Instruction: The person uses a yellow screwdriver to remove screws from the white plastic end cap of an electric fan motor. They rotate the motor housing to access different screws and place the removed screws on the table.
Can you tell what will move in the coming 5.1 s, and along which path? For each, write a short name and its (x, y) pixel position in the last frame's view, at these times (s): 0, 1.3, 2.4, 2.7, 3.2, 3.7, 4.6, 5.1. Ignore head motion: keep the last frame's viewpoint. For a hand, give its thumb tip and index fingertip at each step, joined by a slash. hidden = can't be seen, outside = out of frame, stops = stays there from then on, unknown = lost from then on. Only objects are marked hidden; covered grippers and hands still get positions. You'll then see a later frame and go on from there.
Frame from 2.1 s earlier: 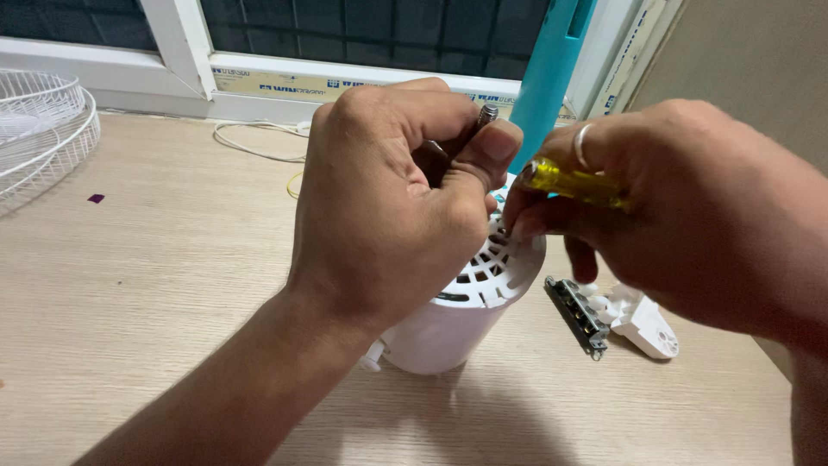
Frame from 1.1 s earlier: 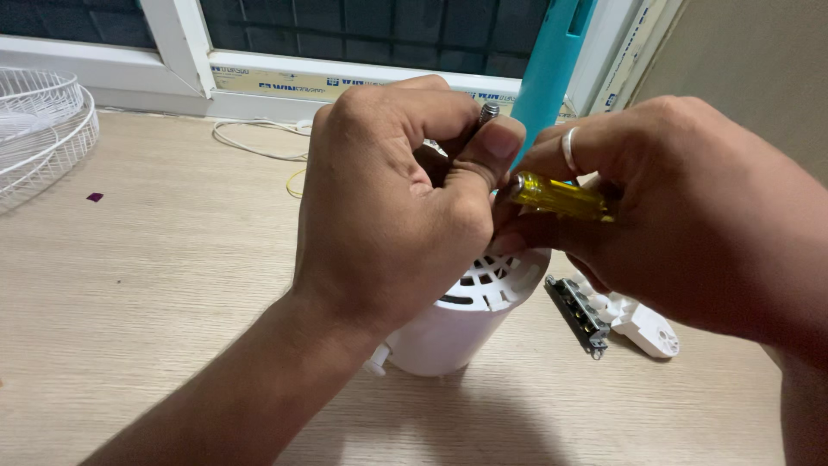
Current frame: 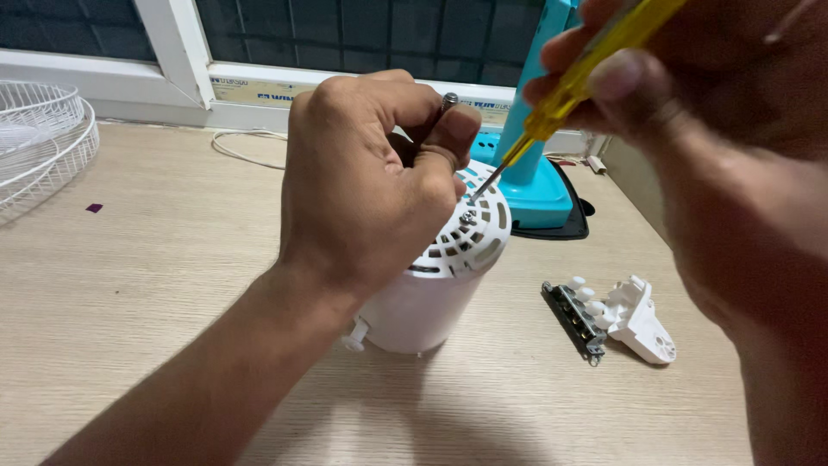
yellow screwdriver: (559, 104) (532, 108) (535, 104) (534, 99) (528, 89) (517, 91) (519, 68) (514, 112)
right hand: (601, 66)/(578, 38) (537, 100)/(559, 23) (523, 105)/outside (526, 102)/(553, 25) (532, 89)/(546, 33) (510, 94)/(540, 29) (527, 112)/(575, 31) (509, 75)/outside

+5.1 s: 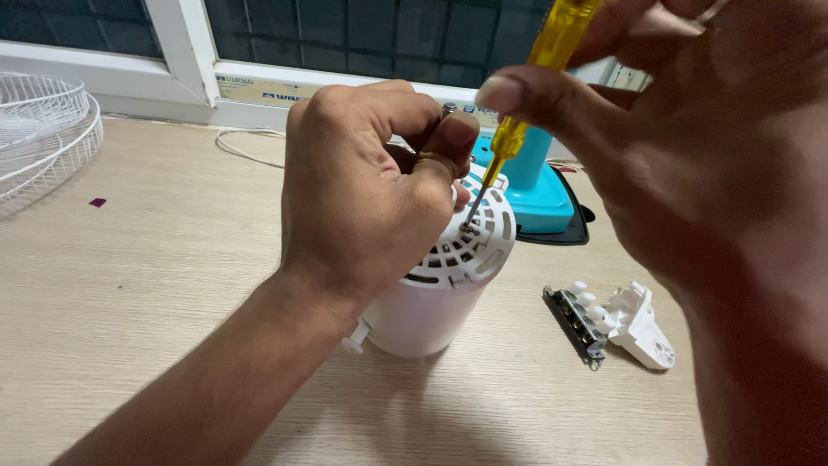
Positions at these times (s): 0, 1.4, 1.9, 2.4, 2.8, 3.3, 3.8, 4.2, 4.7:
yellow screwdriver: (520, 116) (513, 116) (505, 122) (506, 123) (513, 110) (511, 101) (512, 116) (518, 110) (526, 105)
left hand: (466, 120)/(472, 152) (464, 121)/(471, 160) (461, 127)/(461, 164) (458, 124)/(471, 155) (471, 119)/(466, 165) (469, 118)/(472, 157) (463, 119)/(473, 152) (461, 127)/(472, 159) (455, 142)/(478, 172)
right hand: (515, 80)/outside (508, 62)/(545, 37) (511, 80)/(542, 21) (483, 88)/(535, 40) (518, 63)/(522, 25) (528, 53)/(534, 25) (499, 53)/(522, 3) (509, 53)/outside (538, 52)/outside

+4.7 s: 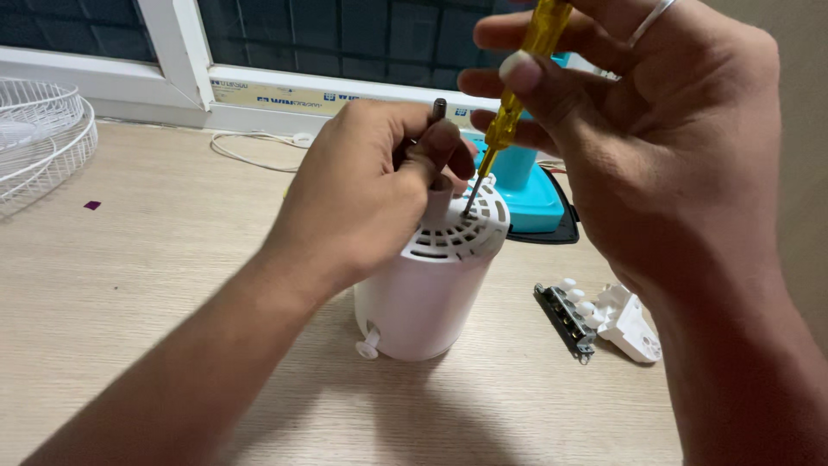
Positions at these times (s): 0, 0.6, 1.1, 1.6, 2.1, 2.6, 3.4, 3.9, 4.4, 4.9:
yellow screwdriver: (511, 107) (507, 74) (503, 120) (500, 119) (499, 133) (521, 119) (575, 110) (560, 173) (379, 194) (277, 244)
white fan motor housing: (428, 267) (436, 278) (435, 281) (431, 282) (431, 285) (431, 287) (427, 273) (422, 254) stops
small metal screw: (464, 216) (469, 227) (468, 228) (466, 228) (465, 234) (465, 234) hidden hidden hidden hidden
left hand: (445, 144)/(467, 172) (434, 172)/(469, 183) (433, 170)/(461, 189) (433, 160)/(463, 177) (430, 176)/(467, 183) (424, 171)/(467, 187) (455, 136)/(475, 144) (233, 65)/(376, 149) (242, 143)/(310, 202) (169, 292)/(189, 295)
right hand: (521, 57)/(516, 6) (481, 94)/(513, 43) (503, 72)/(517, 16) (491, 83)/(517, 30) (487, 91)/(523, 29) (523, 63)/(530, 13) (616, 38)/(628, 7) (575, 72)/(553, 72) (344, 126)/(312, 145) (195, 298)/(223, 233)

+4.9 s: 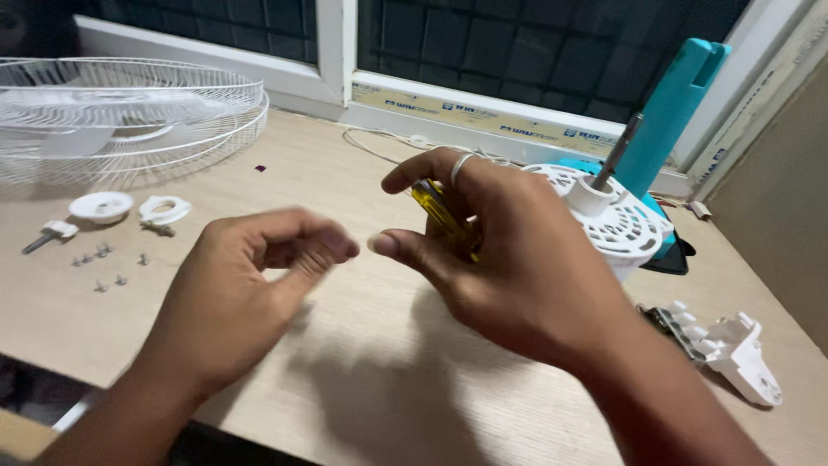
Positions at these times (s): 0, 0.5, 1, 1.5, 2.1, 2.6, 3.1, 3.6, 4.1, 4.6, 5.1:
yellow screwdriver: (442, 216) (277, 251) (262, 263) (263, 272) (323, 288) (595, 243) (710, 258) (689, 277) (616, 299) (620, 276) (652, 260)
white fan motor housing: (589, 246) (589, 246) (589, 246) (589, 246) (589, 246) (589, 246) (589, 246) (589, 246) (536, 250) (509, 223) (508, 230)
small metal screw: (144, 260) (144, 260) hidden hidden hidden hidden (674, 213) hidden hidden hidden outside
left hand: (344, 246)/(350, 253) (126, 259)/(114, 242) (183, 243)/(156, 235) (187, 257)/(166, 261) (321, 254)/(329, 235) (508, 216)/(508, 194) (622, 179)/(615, 184) (580, 194)/(501, 108) (543, 322)/(504, 178) (495, 296)/(506, 153) (480, 285)/(534, 181)
right hand: (383, 247)/(399, 203) (230, 275)/(263, 288) (214, 286)/(233, 294) (211, 297)/(236, 298) (287, 320)/(300, 290) (524, 244)/(523, 222) (635, 230)/(637, 217) (644, 279)/(641, 288) (597, 315)/(607, 298) (599, 291)/(596, 283) (622, 245)/(605, 269)

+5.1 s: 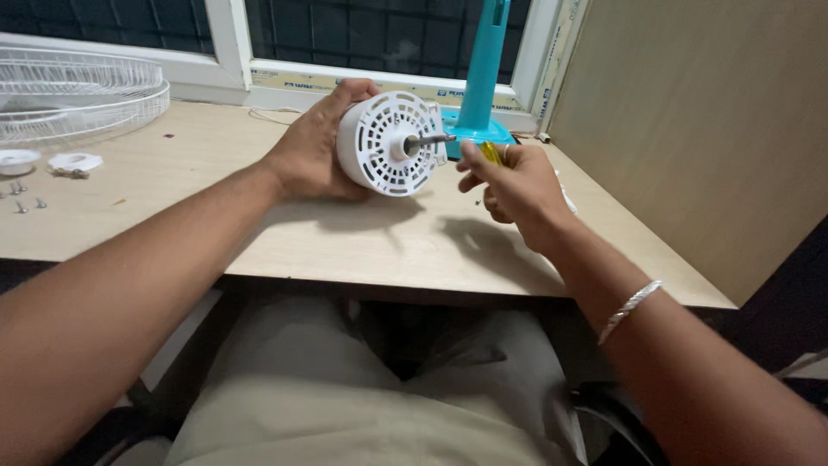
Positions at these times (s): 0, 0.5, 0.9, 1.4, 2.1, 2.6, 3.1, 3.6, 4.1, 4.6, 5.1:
yellow screwdriver: (492, 155) (460, 172) (480, 173) (495, 133) (434, 175) (417, 158) (407, 161) (471, 143) (450, 157) stops
white fan motor housing: (384, 144) (390, 148) (390, 150) (390, 145) (377, 149) (380, 150) (377, 146) (372, 145) (375, 145) (371, 142) (368, 139)
left hand: (379, 206)/(397, 104) (374, 197)/(401, 100) (382, 175)/(396, 102) (357, 94)/(379, 96) (384, 145)/(373, 115) (386, 145)/(370, 115) (383, 141)/(370, 117) (365, 144)/(361, 107) (367, 140)/(366, 105) (348, 139)/(339, 107) (364, 134)/(343, 134)
right hand: (468, 145)/(466, 174) (428, 159)/(426, 180) (458, 144)/(452, 175) (493, 110)/(512, 124) (422, 129)/(411, 191) (395, 166)/(403, 196) (382, 166)/(391, 194) (449, 157)/(460, 153) (434, 186)/(447, 192) (428, 167)/(439, 185) (423, 165)/(429, 177)

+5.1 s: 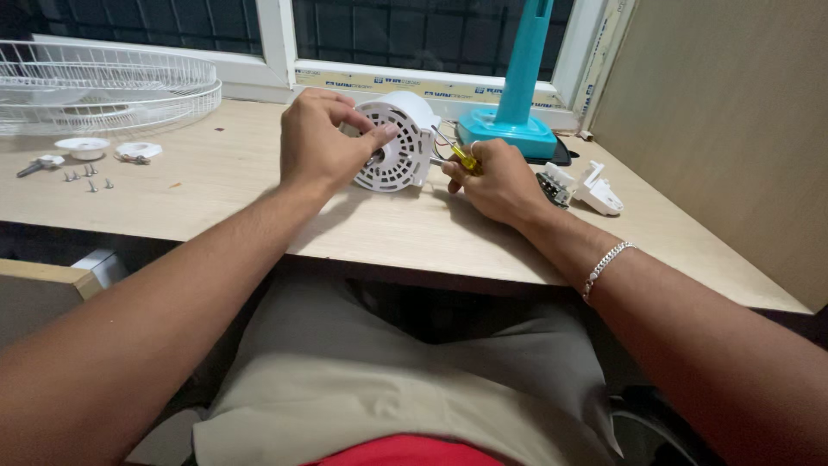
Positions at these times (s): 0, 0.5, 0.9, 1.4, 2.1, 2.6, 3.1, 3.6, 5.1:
yellow screwdriver: (463, 157) (462, 154) (462, 156) (465, 155) (482, 152) (467, 153) stops
left hand: (388, 135)/(368, 135) (377, 134)/(368, 135) (371, 133)/(363, 134) (380, 129)/(364, 139) (385, 129)/(379, 131) (388, 128)/(380, 126) (390, 134)/(384, 131) (396, 140)/(385, 141) (399, 133)/(390, 127)
right hand: (443, 165)/(448, 177) (445, 169)/(450, 179) (443, 166)/(449, 181) (443, 165)/(448, 179) (453, 162)/(455, 168) (443, 153)/(449, 169) stops

